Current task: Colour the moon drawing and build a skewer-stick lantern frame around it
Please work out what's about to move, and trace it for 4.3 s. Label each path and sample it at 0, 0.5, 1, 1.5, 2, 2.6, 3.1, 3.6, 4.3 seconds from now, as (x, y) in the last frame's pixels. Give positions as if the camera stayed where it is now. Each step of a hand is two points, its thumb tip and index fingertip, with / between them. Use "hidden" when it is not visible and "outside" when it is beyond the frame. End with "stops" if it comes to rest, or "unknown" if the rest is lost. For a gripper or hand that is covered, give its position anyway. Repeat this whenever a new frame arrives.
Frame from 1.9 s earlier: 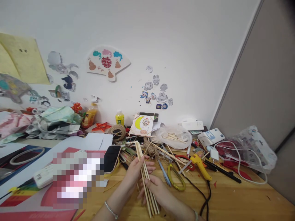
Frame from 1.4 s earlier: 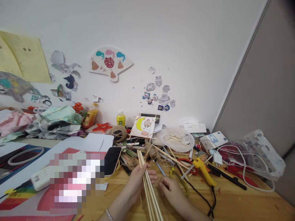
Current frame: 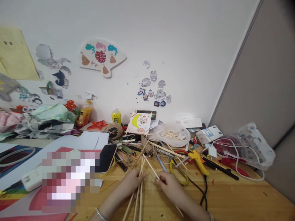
wooden skewer stick: (141, 193) (149, 193) (149, 193) (149, 193) (141, 196) (123, 199) (136, 201) stops
wooden skewer stick: (162, 185) (163, 172) (155, 180) (161, 174) (155, 189) (161, 189) (162, 186) (163, 189) (162, 184)
wooden skewer stick: (137, 193) (129, 193) (119, 195) (124, 198) (120, 195) (116, 202) (132, 200) (128, 205) (126, 204)
left hand: (150, 174)/(143, 181) (139, 170)/(137, 177) (132, 171)/(131, 178) (139, 178)/(138, 185) (132, 168)/(132, 173) (131, 176)/(131, 184) (137, 181)/(139, 190) (139, 192)/(136, 196) (136, 186)/(133, 192)
right hand: (156, 180)/(157, 186) (162, 174)/(160, 178) (155, 180)/(154, 183) (164, 174)/(162, 176) (142, 189)/(142, 190) (152, 184)/(148, 187) (149, 182)/(146, 183) (149, 184)/(144, 182) (148, 182)/(146, 184)

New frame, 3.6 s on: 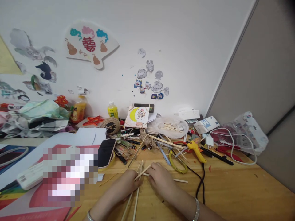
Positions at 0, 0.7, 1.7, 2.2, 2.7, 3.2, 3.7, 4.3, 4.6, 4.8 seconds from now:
wooden skewer stick: (164, 178) (162, 174) (161, 174) (162, 177) (162, 177) (162, 177) (162, 177) (154, 171) stops
wooden skewer stick: (130, 195) (129, 194) (127, 191) (129, 189) (130, 190) (139, 191) (175, 184) (171, 190) (171, 190) (174, 188)
wooden skewer stick: hidden hidden hidden hidden hidden (131, 189) (125, 180) (119, 183) stops
yellow-handled scissors: (177, 161) (177, 161) (177, 161) (179, 161) (180, 159) (182, 157) stops
left hand: (140, 182)/(138, 186) (137, 177)/(134, 183) (134, 172)/(132, 180) (137, 172)/(134, 179) (139, 172)/(135, 179) (151, 172)/(148, 184) (144, 168)/(138, 174) (135, 170)/(135, 173) (137, 168)/(137, 171) (137, 169)/(138, 169)
right hand: (150, 175)/(144, 173) (148, 172)/(147, 175) (148, 174)/(146, 175) (159, 163)/(157, 164) (174, 154)/(171, 154) (145, 169)/(142, 174) (172, 152)/(175, 158) (163, 168)/(166, 172) (165, 165)/(167, 170) (168, 163)/(171, 168)

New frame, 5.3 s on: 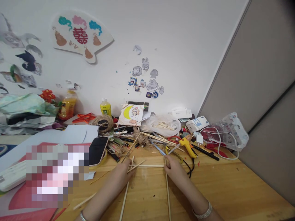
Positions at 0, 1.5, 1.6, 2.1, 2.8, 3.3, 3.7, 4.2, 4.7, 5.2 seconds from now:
wooden skewer stick: (167, 182) (171, 186) (174, 200) (174, 200) (174, 200) (174, 200) (174, 200) (175, 201) (173, 195) (173, 195)
wooden skewer stick: (112, 183) (112, 181) (114, 183) (149, 208) (144, 219) (145, 219) stops
left hand: (132, 170)/(133, 167) (130, 167)/(132, 164) (132, 171)/(136, 169) (125, 209)/(124, 219) (110, 220)/outside outside outside/(122, 219) (120, 179)/(123, 182) (123, 164)/(122, 170) (126, 162)/(127, 168)
right hand: (167, 166)/(161, 159) (165, 160)/(163, 154) (162, 163)/(159, 153) (181, 208)/(178, 211) (180, 218)/(176, 219) (179, 219)/outside (178, 220)/outside (174, 185)/(174, 193) (167, 167)/(169, 172) (168, 170)/(169, 177)

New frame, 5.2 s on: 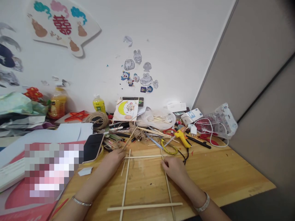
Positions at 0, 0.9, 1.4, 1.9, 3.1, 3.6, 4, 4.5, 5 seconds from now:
left hand: (123, 156)/(124, 162) (126, 157)/(127, 160) (126, 157)/(129, 159) (120, 164)/(119, 169) (115, 220)/(117, 211) (118, 213)/(117, 211) (130, 157)/(130, 161) (141, 157)/(140, 158) (139, 154)/(140, 158)
right hand: (164, 161)/(165, 167) (164, 161)/(165, 168) (163, 160)/(165, 168) (170, 175)/(174, 184) outside/(169, 200) outside/(169, 202) (168, 178)/(172, 185) (166, 174)/(169, 183) (167, 174)/(169, 182)

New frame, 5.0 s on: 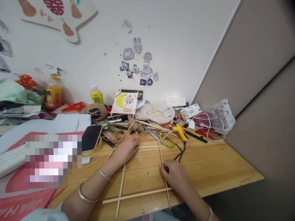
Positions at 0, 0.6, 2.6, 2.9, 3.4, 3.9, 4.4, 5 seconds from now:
wooden skewer stick: (165, 174) (166, 173) (162, 175) (162, 175) (162, 175) (162, 175) (158, 173) (159, 172)
left hand: (137, 146)/(137, 150) (136, 145)/(136, 150) (117, 147)/(117, 151) (120, 148)/(119, 153) (116, 155)/(116, 159) (127, 163)/(122, 171) (124, 163)/(122, 171) (123, 163)/(121, 171)
right hand: (163, 165)/(165, 172) (168, 165)/(168, 173) (168, 190)/(171, 192) (168, 189)/(170, 192) (169, 185)/(169, 188) (157, 154)/(160, 159) (154, 151)/(155, 154) (155, 151)/(156, 155)

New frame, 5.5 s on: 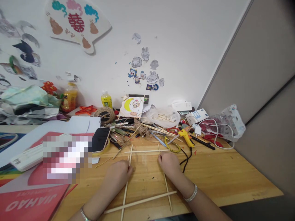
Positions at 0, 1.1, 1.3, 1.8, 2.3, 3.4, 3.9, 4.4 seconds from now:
wooden skewer stick: (141, 201) (141, 201) (141, 201) (141, 201) (141, 201) (142, 202) (146, 197) (145, 198)
left hand: (129, 165)/(127, 172) (129, 165)/(127, 173) (130, 164)/(127, 173) (123, 153)/(122, 158) (121, 151)/(121, 155) (102, 218)/(107, 211) (111, 202)/(112, 205) (107, 205)/(108, 205)
right hand: (161, 155)/(162, 159) (161, 156)/(162, 160) (161, 155)/(162, 160) (167, 151)/(166, 154) (165, 150)/(163, 151) (173, 196)/(174, 198) (175, 192)/(177, 197) (174, 193)/(175, 196)

